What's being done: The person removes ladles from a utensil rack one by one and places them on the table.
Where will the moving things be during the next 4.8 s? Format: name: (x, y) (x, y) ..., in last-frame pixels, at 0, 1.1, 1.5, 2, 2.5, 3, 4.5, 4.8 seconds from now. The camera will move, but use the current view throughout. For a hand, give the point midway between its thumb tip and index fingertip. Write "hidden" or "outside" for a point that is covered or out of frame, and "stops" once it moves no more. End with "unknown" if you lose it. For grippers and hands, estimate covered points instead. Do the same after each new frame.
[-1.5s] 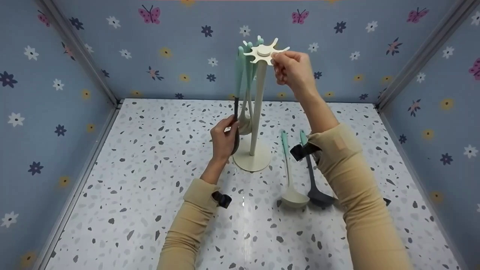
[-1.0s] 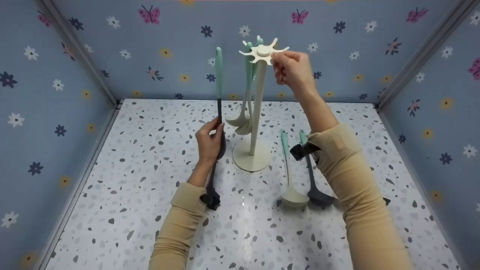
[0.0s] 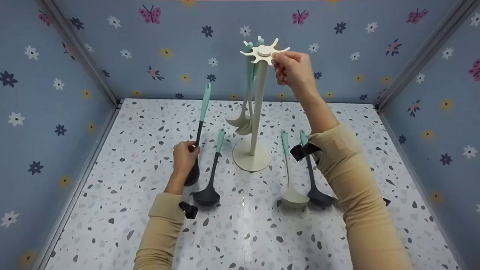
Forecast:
black ladle with mint handle: (199, 133) (194, 155) (195, 160) (195, 162) (194, 162) (194, 162) hidden hidden
left hand: (193, 141) (185, 161) (186, 166) (185, 168) (184, 166) (184, 167) (211, 113) (216, 93)

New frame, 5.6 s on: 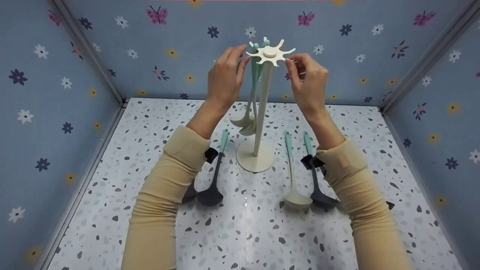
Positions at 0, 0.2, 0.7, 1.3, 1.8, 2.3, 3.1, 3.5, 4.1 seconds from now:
left hand: (244, 50) (245, 51) (250, 54) (264, 61) (279, 65) (273, 65) (247, 99) (247, 111) (249, 116)
right hand: (281, 58) (282, 57) (285, 53) (288, 46) (285, 43) (293, 51) (283, 53) stops

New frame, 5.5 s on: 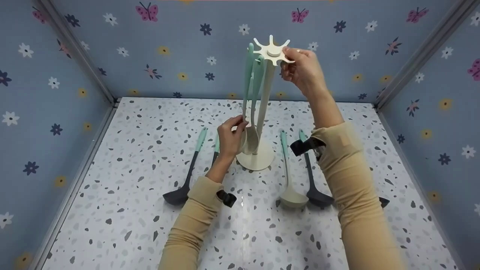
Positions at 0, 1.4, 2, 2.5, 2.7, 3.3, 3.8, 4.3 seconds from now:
beige ladle with mint handle: (245, 102) (198, 112) (179, 130) (173, 143) (171, 146) (169, 157) stops
left hand: (241, 116) (192, 120) (171, 138) (164, 150) (161, 154) (159, 163) stops

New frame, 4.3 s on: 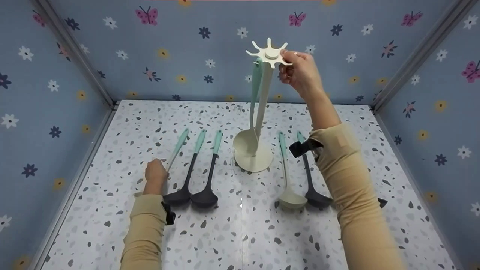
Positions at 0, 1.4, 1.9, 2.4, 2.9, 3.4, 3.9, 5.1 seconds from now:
beige ladle with mint handle: (252, 107) (252, 107) (252, 107) (252, 107) (252, 107) (251, 110) (251, 111) (211, 111)
left hand: (159, 168) (192, 141) (219, 132) (236, 124) (248, 116) (247, 120) (247, 121) (209, 121)

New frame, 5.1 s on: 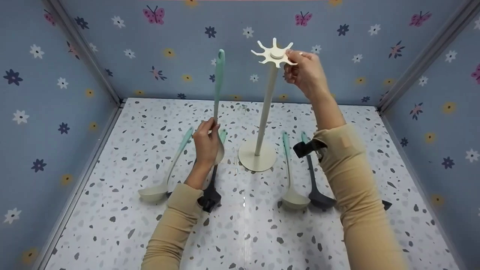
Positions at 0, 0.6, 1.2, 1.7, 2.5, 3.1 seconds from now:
beige ladle with mint handle: (216, 110) (188, 118) (166, 131) (152, 148) (154, 156) (155, 158)
left hand: (214, 119) (183, 125) (158, 138) (142, 153) (144, 157) (148, 159)

